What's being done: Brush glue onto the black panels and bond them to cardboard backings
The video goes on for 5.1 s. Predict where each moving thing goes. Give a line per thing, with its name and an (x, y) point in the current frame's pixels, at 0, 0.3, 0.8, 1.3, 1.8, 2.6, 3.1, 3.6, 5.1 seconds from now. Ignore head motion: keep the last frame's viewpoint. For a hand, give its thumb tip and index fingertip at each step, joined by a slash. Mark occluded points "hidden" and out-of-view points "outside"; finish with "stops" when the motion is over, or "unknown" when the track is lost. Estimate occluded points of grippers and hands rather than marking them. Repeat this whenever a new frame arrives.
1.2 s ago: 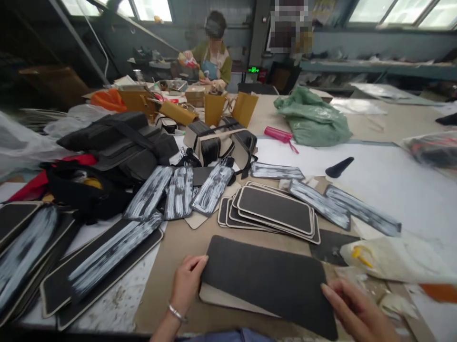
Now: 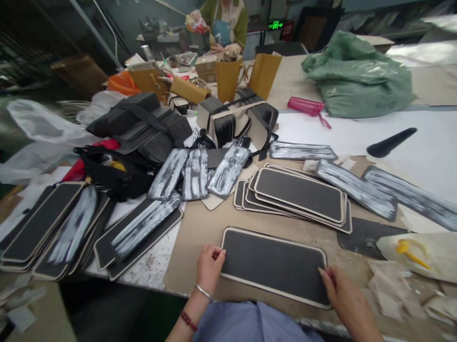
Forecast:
left hand: (224, 248)/(223, 257) (224, 248)/(222, 257) (228, 249)/(222, 255) (227, 249)/(222, 254) (217, 251)/(217, 247) (260, 276)/(260, 244) (257, 274)/(259, 245) (261, 278)/(259, 243) (226, 254)/(219, 241)
right hand: (321, 271)/(328, 282) (319, 270)/(326, 281) (324, 269)/(327, 281) (323, 269)/(328, 281) (321, 270)/(328, 281) (321, 269)/(329, 282) (269, 260)/(271, 238) (291, 262)/(297, 239) (325, 277)/(317, 269)

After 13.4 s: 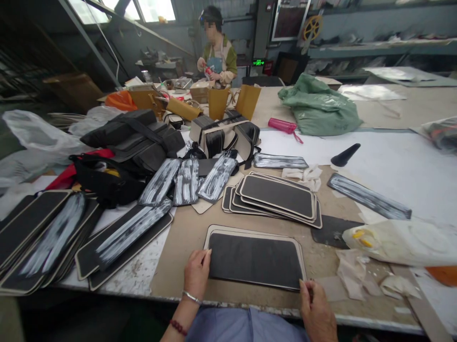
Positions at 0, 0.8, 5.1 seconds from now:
right hand: (301, 287)/(303, 289) (300, 278)/(303, 287) unknown

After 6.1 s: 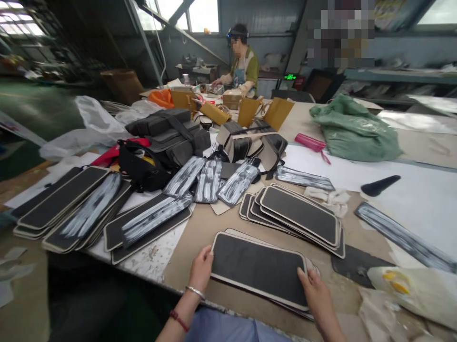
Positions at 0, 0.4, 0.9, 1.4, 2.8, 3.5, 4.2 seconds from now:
black panel: (258, 270) (252, 263) (252, 265) (253, 266) (250, 265) (251, 265) (245, 258)
beige cardboard backing: (258, 271) (251, 264) (252, 266) (253, 267) (250, 266) (251, 266) (245, 259)
left hand: (211, 253)/(211, 247) (213, 248)/(213, 251) (213, 247)/(213, 255) (214, 244)/(210, 256) (214, 249)/(212, 258) (214, 256)/(212, 262) (207, 257)/(206, 264)
right hand: (300, 271)/(300, 277) (294, 265)/(294, 273) (294, 267)/(291, 271) (292, 269)/(294, 278) (296, 272)/(293, 280) (253, 273)/(256, 251) (306, 291)/(309, 277)

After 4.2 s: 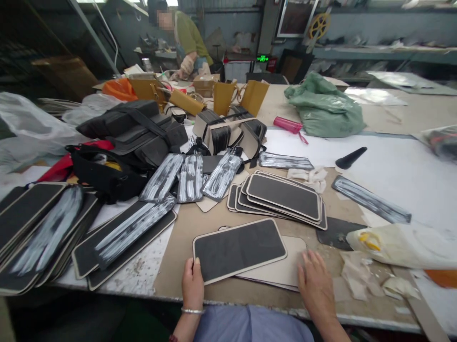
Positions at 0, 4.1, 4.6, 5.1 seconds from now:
black panel: (371, 200) hidden (393, 255) (284, 275)

